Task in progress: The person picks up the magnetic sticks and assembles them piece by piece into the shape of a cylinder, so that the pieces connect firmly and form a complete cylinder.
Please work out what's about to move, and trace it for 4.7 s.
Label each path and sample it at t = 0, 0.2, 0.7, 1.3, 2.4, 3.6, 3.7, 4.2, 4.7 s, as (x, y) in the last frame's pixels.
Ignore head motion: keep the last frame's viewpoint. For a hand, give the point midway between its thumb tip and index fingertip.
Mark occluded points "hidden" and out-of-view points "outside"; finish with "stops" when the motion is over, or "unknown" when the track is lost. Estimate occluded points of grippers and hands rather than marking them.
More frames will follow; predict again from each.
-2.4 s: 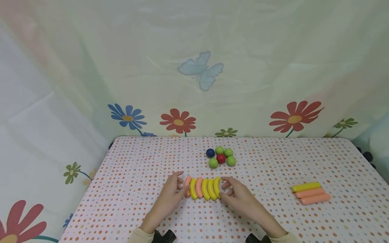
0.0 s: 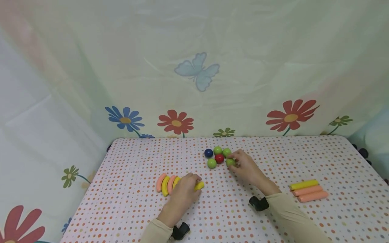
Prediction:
yellow curved magnetic stick: (198, 186) (201, 187) (207, 185) (209, 184) (235, 180) (233, 175) (232, 176) (231, 177) (233, 181)
green magnetic ball: (230, 163) (230, 167) (222, 181) (220, 184) (250, 181) (247, 180) (246, 181) (244, 182) (245, 193)
green magnetic ball: (211, 163) (211, 163) (211, 163) (211, 163) (211, 163) (219, 183) (220, 183) stops
left hand: (209, 186) (212, 189) (218, 187) (219, 186) (220, 166) (227, 184) (227, 185) (228, 185) (231, 183)
right hand: (237, 163) (235, 167) (228, 182) (225, 186) (253, 183) (252, 181) (252, 182) (250, 183) (243, 182)

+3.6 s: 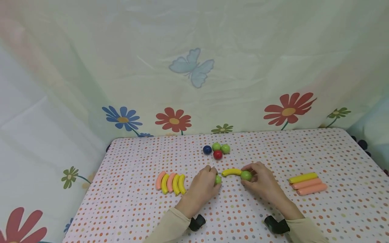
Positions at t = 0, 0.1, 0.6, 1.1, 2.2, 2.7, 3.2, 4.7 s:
yellow curved magnetic stick: (232, 171) (231, 172) (229, 173) (231, 177) (245, 174) (245, 175) (235, 177) (227, 178)
yellow curved magnetic stick: (181, 184) (181, 184) (181, 184) (181, 184) (186, 179) (191, 183) (199, 179) (204, 178)
green magnetic ball: (246, 175) (245, 177) (243, 178) (244, 189) (253, 192) (251, 192) (243, 194) (236, 196)
green magnetic ball: (218, 180) (219, 180) (220, 179) (221, 178) (233, 169) (233, 170) (223, 173) (216, 175)
left hand: (226, 180) (226, 181) (227, 181) (230, 179) (195, 177) (200, 184) (210, 180) (214, 179)
right hand: (251, 177) (251, 178) (249, 179) (242, 178) (253, 175) (251, 175) (241, 177) (232, 178)

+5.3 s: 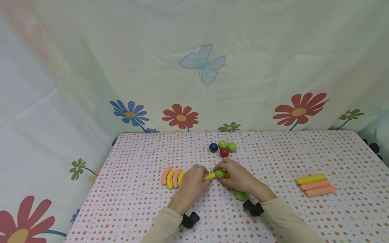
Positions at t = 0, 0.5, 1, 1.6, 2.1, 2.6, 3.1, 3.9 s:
yellow curved magnetic stick: (228, 176) (248, 188) (254, 192) (255, 194) (250, 194) (250, 193) (243, 195) (243, 194)
yellow curved magnetic stick: (209, 177) (223, 168) (238, 166) (243, 166) (237, 167) (237, 167) (234, 169) (233, 169)
green magnetic ball: (241, 195) (243, 198) (243, 198) (243, 199) (239, 199) (238, 199) (229, 199) (229, 199)
green magnetic ball: (220, 173) (238, 171) (252, 174) (255, 175) (250, 176) (249, 176) (245, 178) hidden
red magnetic ball: (224, 153) (224, 153) (224, 153) (225, 161) (216, 169) stops
left hand: (218, 178) (199, 172) (227, 155) (234, 162) (225, 169) (228, 172) (231, 170) (201, 166)
right hand: (226, 177) (241, 173) (258, 175) (260, 176) (255, 176) (254, 176) (250, 178) (241, 171)

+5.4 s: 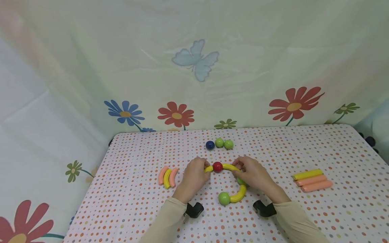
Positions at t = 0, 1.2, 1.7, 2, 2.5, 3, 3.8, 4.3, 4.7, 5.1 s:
yellow curved magnetic stick: (240, 194) (220, 197) (214, 197) (221, 197) stops
green magnetic ball: (224, 198) (210, 194) (205, 188) stops
green magnetic ball: (240, 181) hidden hidden (234, 189) stops
yellow straight magnetic stick: (308, 174) (308, 174) (308, 174) (308, 174) (308, 174) (308, 174) (308, 174) (295, 169) (251, 166) (219, 157)
left hand: (218, 171) (218, 171) (217, 169) (219, 170) (219, 171) (219, 171) (217, 174) (217, 175) (219, 183) (220, 183)
right hand: (242, 170) (217, 195) (215, 183) (224, 165) (223, 167) (224, 166) (302, 174) (296, 171) (252, 164) (226, 153)

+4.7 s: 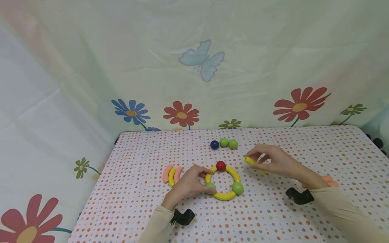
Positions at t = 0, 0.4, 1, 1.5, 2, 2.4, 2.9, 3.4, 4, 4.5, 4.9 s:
yellow straight magnetic stick: (256, 165) (224, 156) stops
pink straight magnetic stick: (326, 179) (326, 179) (326, 179) (326, 179) (326, 179) (326, 179) (314, 181) (304, 174) (249, 172) (240, 179) (240, 179)
right hand: (257, 163) (231, 152) (229, 151) (231, 154) (263, 161) (314, 173) (321, 175) (307, 175) (257, 175) (249, 176) (248, 178)

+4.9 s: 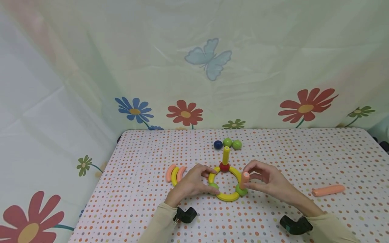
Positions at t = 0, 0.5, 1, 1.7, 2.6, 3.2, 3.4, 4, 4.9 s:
pink straight magnetic stick: (328, 190) (328, 190) (328, 190) (330, 194) (327, 192) (324, 191) (306, 177) (218, 163) (210, 177)
left hand: (226, 183) (226, 183) (226, 183) (226, 182) (255, 181) (238, 175) (221, 169) (224, 173) (222, 173)
right hand: (253, 179) (250, 179) (273, 174) (332, 193) (331, 192) (325, 189) (305, 175) (224, 165) (217, 178)

